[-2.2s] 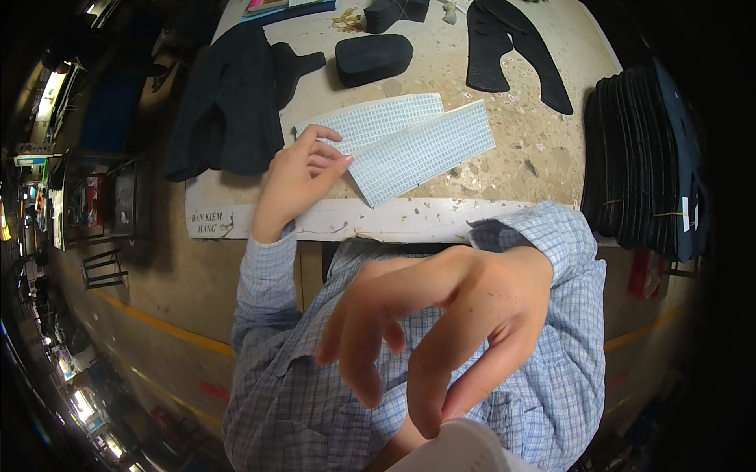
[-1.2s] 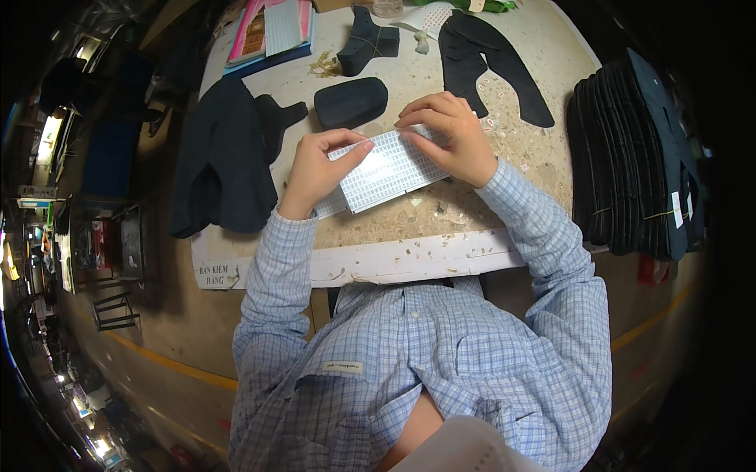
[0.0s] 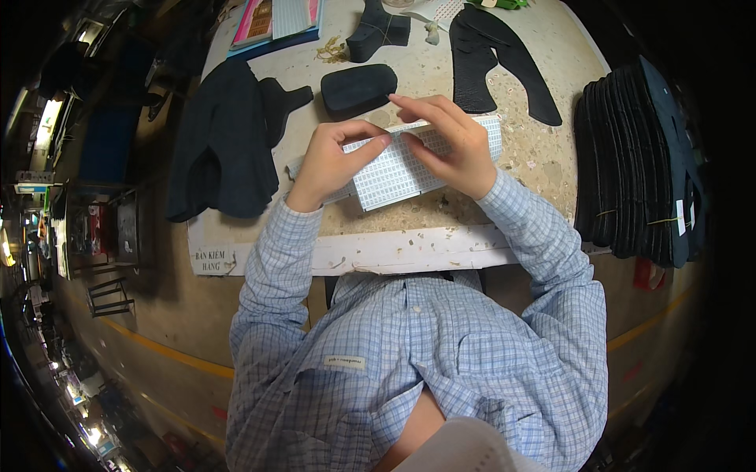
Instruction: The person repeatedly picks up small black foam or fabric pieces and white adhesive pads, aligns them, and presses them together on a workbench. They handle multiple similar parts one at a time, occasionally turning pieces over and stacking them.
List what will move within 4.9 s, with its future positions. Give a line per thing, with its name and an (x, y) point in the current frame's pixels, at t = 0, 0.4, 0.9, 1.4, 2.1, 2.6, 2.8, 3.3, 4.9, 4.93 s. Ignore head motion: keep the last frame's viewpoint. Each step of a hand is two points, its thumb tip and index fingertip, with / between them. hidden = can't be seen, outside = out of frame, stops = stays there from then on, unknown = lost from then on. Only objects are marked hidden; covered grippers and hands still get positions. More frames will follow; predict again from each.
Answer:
left hand: (385, 142)/(387, 143) (389, 147)/(392, 147) (391, 151)/(394, 149) (376, 99)/(366, 69) (364, 92)/(366, 69) (372, 102)/(364, 73) (371, 100)/(363, 74) (364, 93)/(364, 71) (372, 91)/(365, 66) (372, 91)/(366, 66)
right hand: (410, 135)/(394, 100) (411, 141)/(391, 100) (411, 139)/(391, 91) (392, 70)/(396, 66) (390, 74)/(383, 67) (390, 71)/(366, 38) (398, 63)/(382, 30) (393, 67)/(376, 21) (394, 72)/(368, 17) (390, 75)/(364, 21)

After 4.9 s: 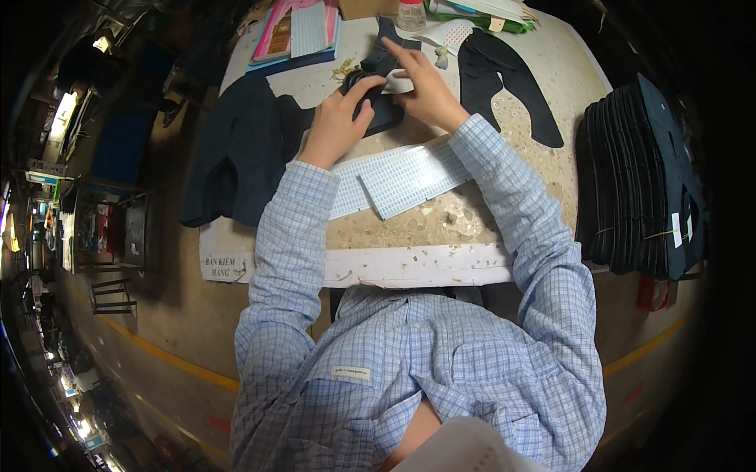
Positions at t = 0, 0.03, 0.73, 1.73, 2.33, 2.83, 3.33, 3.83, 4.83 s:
white sticker sheet: (415, 178) (415, 178) (415, 178) (417, 157) (417, 165) (421, 170) (430, 165) (419, 155) (411, 179)
left hand: (384, 113)/(378, 88) (384, 113)/(379, 89) (377, 105)/(361, 70) (370, 130)/(375, 134) (375, 132)/(382, 136) (379, 134)/(387, 137) (376, 137)/(390, 139) (363, 134)/(376, 138) (380, 117)/(376, 88)
right hand: (404, 95)/(382, 41) (401, 98)/(378, 45) (388, 79)/(389, 63) (401, 126)/(400, 116) (399, 134)/(389, 114) (394, 140)/(379, 93) (397, 138)/(364, 101) (412, 118)/(400, 61) (400, 98)/(400, 94)

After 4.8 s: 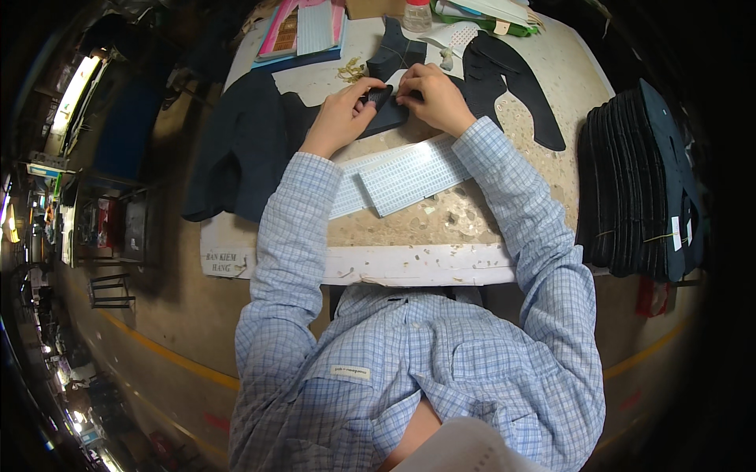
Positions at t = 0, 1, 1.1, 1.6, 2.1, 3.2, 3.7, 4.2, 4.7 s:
stack of black rounded fabric pieces: (378, 110) (380, 113) (380, 114) (378, 108) (375, 106) (378, 109) (380, 107) (429, 55) (440, 77)
left hand: (385, 116)/(381, 87) (383, 113)/(382, 94) (383, 111)/(383, 91) (389, 120)/(383, 94) (385, 115)/(386, 96) (390, 123)/(386, 100) (381, 108)/(370, 72) (341, 146)/(343, 146) (372, 181)/(366, 177)
right hand: (404, 98)/(404, 94) (410, 93)/(400, 71) (404, 100)/(395, 78) (405, 104)/(383, 66) (401, 105)/(385, 72) (400, 106)/(376, 61) (394, 83)/(395, 88) (454, 55)/(451, 48) (435, 99)/(435, 85)

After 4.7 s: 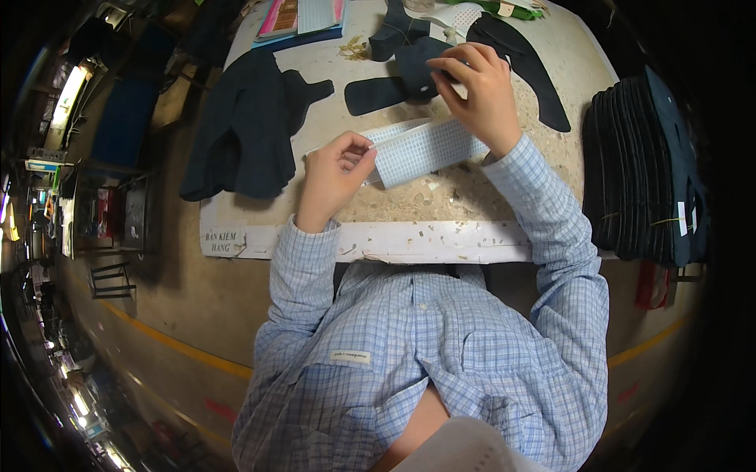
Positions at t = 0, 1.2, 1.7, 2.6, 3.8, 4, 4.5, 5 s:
white sticker sheet: (428, 151) (415, 170) (414, 177) (406, 160) (389, 167) stops
left hand: (375, 156)/(368, 152) (354, 160)/(358, 159) (342, 166)/(346, 164) (428, 132)/(420, 127) (388, 106)/(383, 84) (375, 91)/(375, 80) (350, 97)/(346, 71) (233, 182)/(229, 171)
right hand: (439, 75)/(439, 61) (387, 125)/(384, 114) (374, 150)/(375, 143) (454, 125)/(449, 84) (403, 83)/(405, 79) (408, 71)/(412, 70) (422, 67)/(422, 63) (425, 76)/(421, 70)

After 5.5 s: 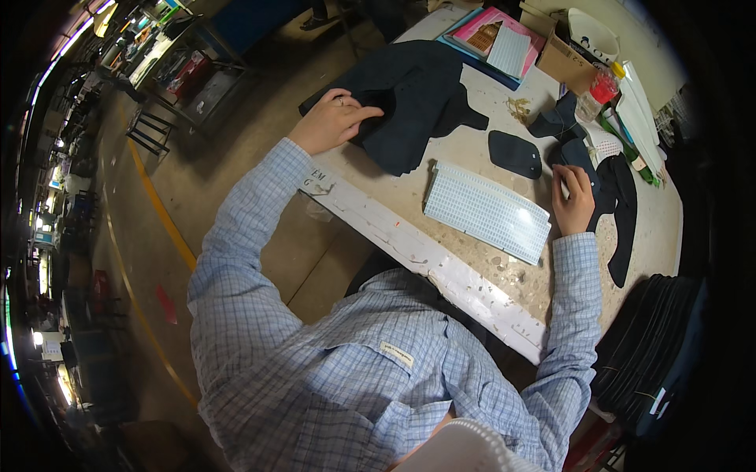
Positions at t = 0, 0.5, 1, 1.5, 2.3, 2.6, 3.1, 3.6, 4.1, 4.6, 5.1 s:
white sticker sheet: (486, 216) (486, 216) (486, 216) (486, 216) (486, 216) (486, 216) (486, 216) (486, 216) (488, 225) (482, 260) (482, 260)
white sticker sheet: (491, 189) (491, 189) (491, 189) (491, 189) (491, 189) (491, 189) (491, 189) (491, 189) (504, 203) (492, 226) (492, 226)
stack of black rounded fabric pieces: (572, 157) (572, 157) (572, 157) (572, 157) (572, 157) (572, 157) (572, 157) (572, 157) (572, 165) (553, 166) (540, 139)
flat black rounded fabric piece: (515, 155) (515, 155) (515, 155) (515, 155) (516, 158) (517, 155) (517, 156) (526, 163) (568, 160) hidden hidden
left hand: (356, 128)/(371, 119) (361, 133)/(364, 125) (359, 117)/(375, 95) (511, 99)/(519, 88) (509, 171)/(516, 148) (508, 148)/(518, 131) (510, 171)/(516, 143) (517, 181)/(537, 139) (498, 217)/(504, 199) (538, 166)/(537, 181) (517, 118)/(540, 136)
right hand: (557, 174)/(557, 168) (554, 177)/(555, 169) (554, 176)/(555, 169) (569, 174)/(570, 165) (530, 153)/(530, 120) (532, 157)/(535, 125) (534, 169)/(524, 158) (530, 156)/(536, 145) (573, 164)/(588, 166) (544, 171)/(570, 148) (533, 148)/(551, 134)

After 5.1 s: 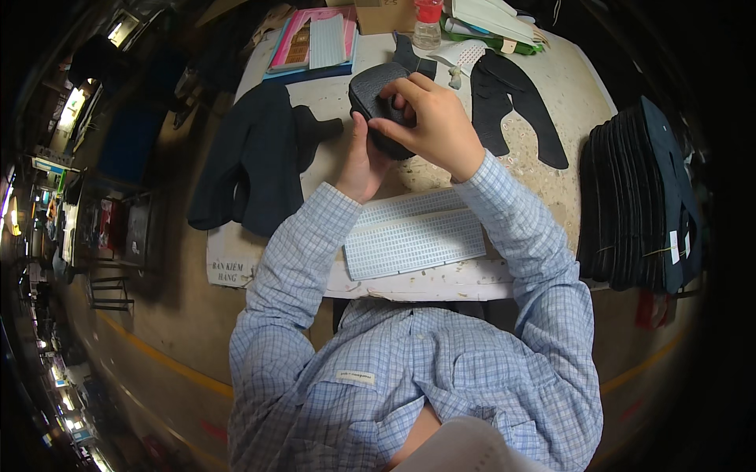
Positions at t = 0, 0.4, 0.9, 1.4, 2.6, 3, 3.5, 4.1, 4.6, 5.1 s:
stack of black rounded fabric pieces: (383, 109) (386, 118) (402, 124) (398, 128) (398, 134) (390, 127) (351, 105) (356, 109) (393, 135) (335, 100)
thin rubber band: hidden hidden hidden hidden hidden (384, 65) (397, 105) (406, 91) (399, 100) (349, 100)
left hand: (347, 108)/(390, 100) (373, 109)/(389, 107) (399, 146)/(374, 110) (400, 150)/(373, 109) (395, 160)/(372, 125) (394, 146)/(374, 120) (350, 108)/(370, 97) (346, 112)/(373, 105) (393, 151)/(398, 135) (342, 111)/(349, 92)
right hand: (381, 122)/(389, 96) (421, 72)/(413, 58) (436, 79)/(416, 83) (423, 93)/(400, 92) (369, 79)/(370, 73) (377, 57)/(379, 48) (401, 100)/(395, 101) (431, 78)/(414, 67) (407, 142)/(377, 81) (425, 64)/(391, 56)

